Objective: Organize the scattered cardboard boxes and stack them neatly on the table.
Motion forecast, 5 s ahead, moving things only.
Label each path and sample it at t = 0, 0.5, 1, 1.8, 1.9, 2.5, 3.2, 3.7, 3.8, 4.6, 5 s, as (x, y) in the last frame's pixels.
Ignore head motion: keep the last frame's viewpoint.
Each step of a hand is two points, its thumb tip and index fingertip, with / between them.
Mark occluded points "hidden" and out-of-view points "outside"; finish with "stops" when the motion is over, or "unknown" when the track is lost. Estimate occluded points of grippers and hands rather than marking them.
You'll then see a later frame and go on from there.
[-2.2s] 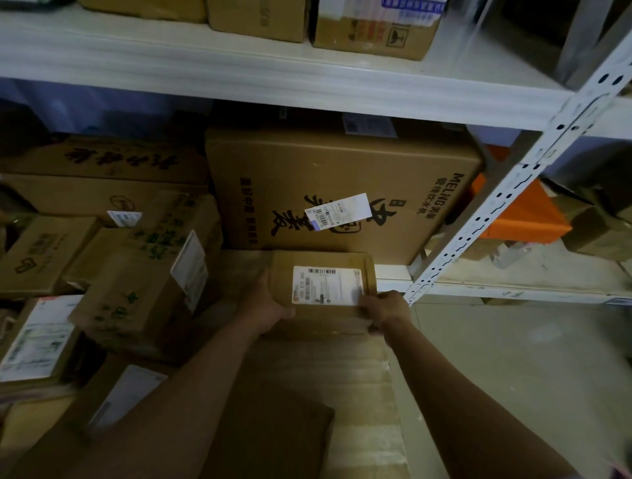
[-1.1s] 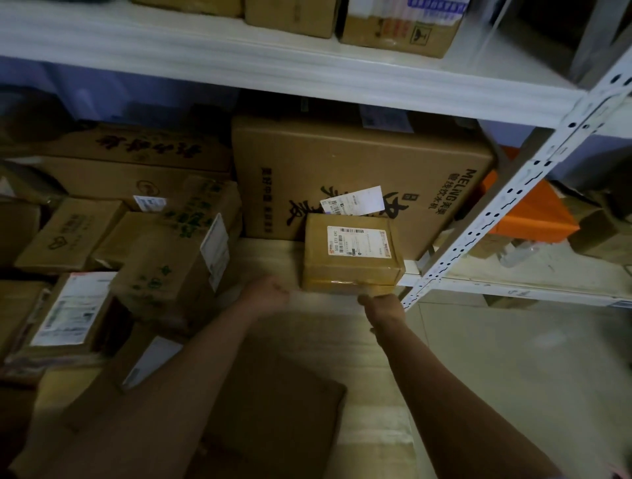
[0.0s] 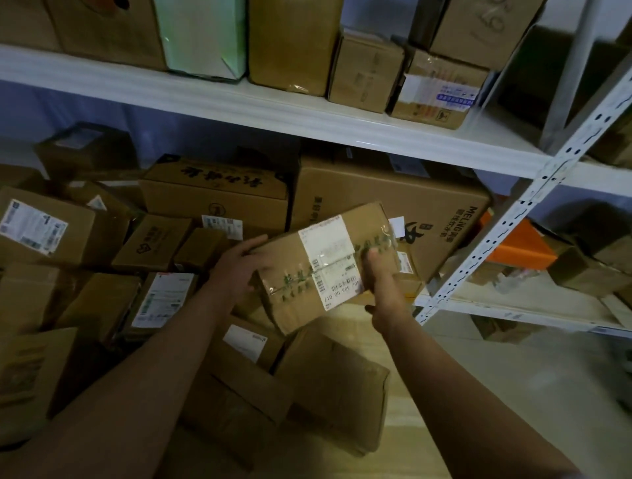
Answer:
box with green-printed tape: (326, 265) (391, 286) (392, 310) (388, 317) (389, 317) (395, 322) stops
flat brown box with large label: (333, 388) (333, 388) (333, 388) (333, 388) (333, 388) (330, 385) (333, 390) (341, 414) (344, 418) (389, 435) (402, 462)
small plain box with QR label: (237, 405) (237, 405) (237, 405) (237, 405) (237, 405) (237, 405) (247, 431) (268, 439) (271, 446) (308, 391) (317, 414)
left hand: (270, 259)/(271, 235) (360, 260)/(344, 258) (366, 306)/(352, 291) (354, 310)/(357, 304) (357, 309)/(354, 301) (325, 331)/(312, 330) (224, 459)/(235, 338) outside/(256, 349) outside/(258, 352) (276, 375)/(272, 391) (290, 404)/(283, 419)
right hand: (371, 252)/(367, 259) (434, 283)/(428, 294) (429, 304)/(430, 320) (416, 315)/(425, 329) (417, 314)/(425, 328) (385, 353)/(387, 375) (317, 440)/(317, 346) (331, 427)/(346, 363) (333, 435)/(347, 368) (419, 394)/(415, 379) (396, 450)/(408, 444)

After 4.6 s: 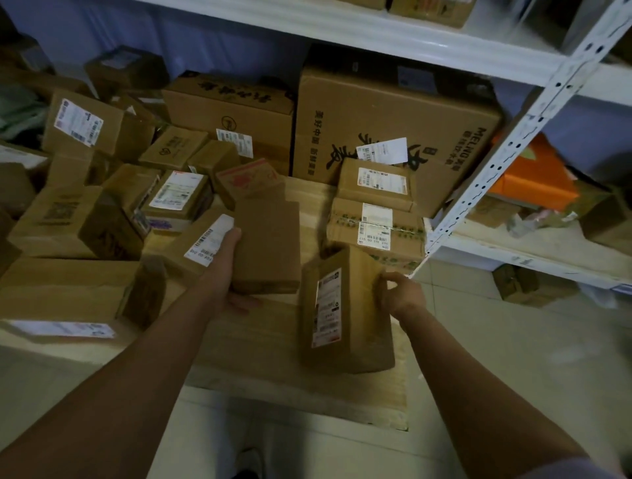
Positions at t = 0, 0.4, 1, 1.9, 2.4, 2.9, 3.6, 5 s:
flat brown box with large label: (346, 311) (348, 327) (366, 308) (373, 276) (375, 271) stops
small plain box with QR label: (267, 247) (274, 272) (280, 261) (288, 280) (311, 285) (332, 333) (368, 333) (399, 333)
brown box with long white label: (202, 242) (202, 242) (202, 242) (202, 242) (202, 242) (202, 242) (202, 242) (261, 238)
left hand: (240, 229)/(245, 254) (253, 257)/(256, 282) (262, 252)/(261, 267) (271, 261)/(265, 272) (311, 305)/(293, 267) (310, 318)/(313, 311) (336, 306)/(335, 298) (242, 200)/(241, 201)
right hand: (376, 280)/(379, 273) (346, 318)/(359, 319) (344, 333)/(354, 269) (358, 293)/(328, 271) (344, 246)/(337, 274) (349, 340)/(354, 337) (403, 314)/(413, 310) (255, 243)/(286, 209)

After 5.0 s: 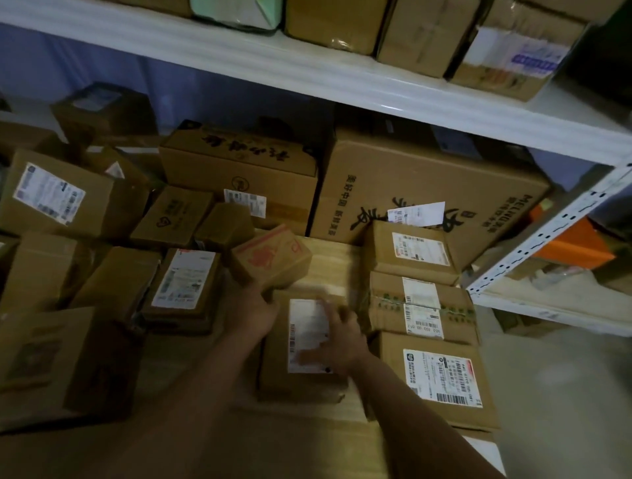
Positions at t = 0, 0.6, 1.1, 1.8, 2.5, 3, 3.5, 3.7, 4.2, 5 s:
brown box with long white label: (301, 343) (288, 315) (304, 302) (340, 250) stops
small box with red print: (270, 259) (282, 241) (285, 231) (274, 229) (284, 260) (292, 313) (332, 315) (340, 311) (346, 316) (346, 316)
left hand: (275, 295)/(272, 293) (289, 267)/(259, 229) (292, 255)/(257, 217) (286, 254)/(239, 225) (282, 300)/(239, 234) (271, 303)/(265, 289) (323, 339)/(326, 310) (335, 330)/(336, 302) (201, 290)/(182, 288) (196, 235)/(196, 235)
right hand: (297, 353)/(325, 297) (295, 340)/(289, 284) (301, 325)/(291, 272) (329, 278)/(317, 243) (331, 234)/(296, 258) (304, 291)/(310, 292) (324, 345)/(337, 330) (337, 337)/(347, 327) (262, 305)/(263, 293) (228, 249)/(245, 244)

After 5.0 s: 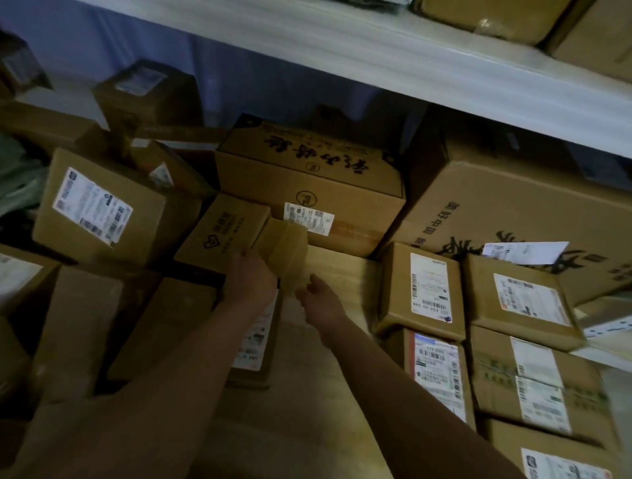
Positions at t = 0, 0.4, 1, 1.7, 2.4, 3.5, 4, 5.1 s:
tiny brown box: (280, 249) (320, 250) (362, 262) stops
narrow box with label and purple sticker: (253, 338) (253, 338) (253, 338) (261, 337) (355, 325) (349, 333) stops
brown box with printed QR code: (111, 448) (111, 448) (111, 448) (111, 448) (111, 448) (123, 431) (140, 409) (295, 405)
left hand: (257, 264)/(254, 261) (289, 267)/(303, 256) (341, 278)/(344, 269) (260, 322)/(228, 302) (355, 354)/(331, 319) (57, 425)/(55, 420) outside/(28, 453) outside
right hand: (295, 287)/(310, 276) (302, 277)/(312, 282) (343, 295)/(351, 295) (284, 330)/(280, 339) (350, 359)/(368, 325) (175, 466)/(189, 433) outside/(145, 448) outside

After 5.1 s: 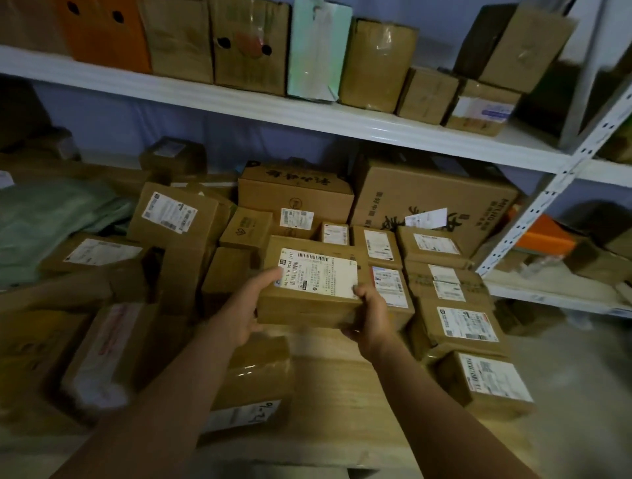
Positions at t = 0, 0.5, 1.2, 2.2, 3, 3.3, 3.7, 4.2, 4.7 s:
brown box with printed QR code: (311, 283) (368, 340) (383, 340) (404, 337) stops
box marked 12-76: (247, 385) (247, 385) (247, 385) (236, 383) (342, 402) (370, 416) (404, 406) (403, 396) (410, 383)
left hand: (289, 272)/(284, 278) (355, 322)/(348, 332) (371, 350)/(363, 345) (188, 325)/(184, 331) (315, 378)/(325, 387) (352, 390)/(340, 398) (381, 385)/(381, 387) (359, 367)/(359, 371) (252, 313)/(249, 311)
right hand: (353, 289)/(346, 290) (405, 340)/(402, 348) (407, 357)/(408, 360) (270, 388)/(272, 335) (377, 361)/(386, 359) (406, 372)/(408, 380) (444, 372)/(450, 380) (430, 355)/(424, 355) (316, 313)/(314, 317)

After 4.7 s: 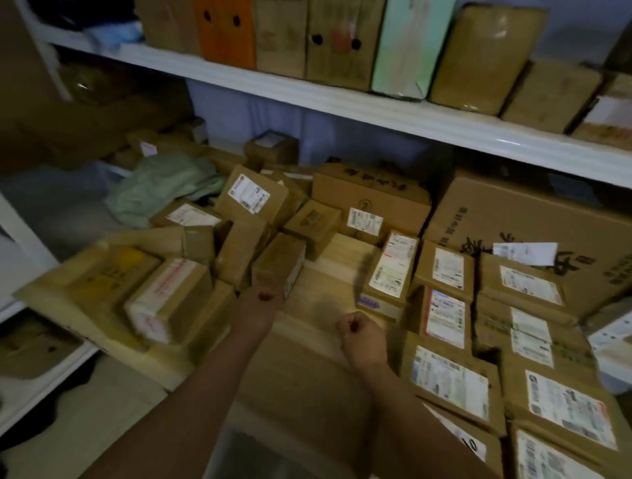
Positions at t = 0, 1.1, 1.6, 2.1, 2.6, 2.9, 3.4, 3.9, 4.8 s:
small box marked 7-10: (278, 266) (290, 253) (319, 257) (309, 272) (323, 288) (337, 307) (370, 313) (367, 300) (367, 300)
narrow taped brown box: (241, 252) (247, 242) (263, 249) (266, 278) (269, 278) (269, 278) (269, 278) (272, 284) (325, 259)
left hand: (279, 298)/(278, 296) (268, 243)/(250, 207) (272, 230)/(249, 210) (257, 251)/(259, 238) (318, 273)/(317, 273) (332, 331)/(336, 310) (359, 324)/(356, 317) (291, 274)/(259, 270) (318, 255)/(314, 256)
right hand: (342, 318)/(338, 322) (269, 268)/(289, 253) (297, 278)/(326, 258) (287, 288)/(326, 265) (305, 299)/(345, 293) (352, 316)/(368, 302) (371, 317)/(376, 300) (307, 283)/(306, 277) (328, 245)/(336, 256)

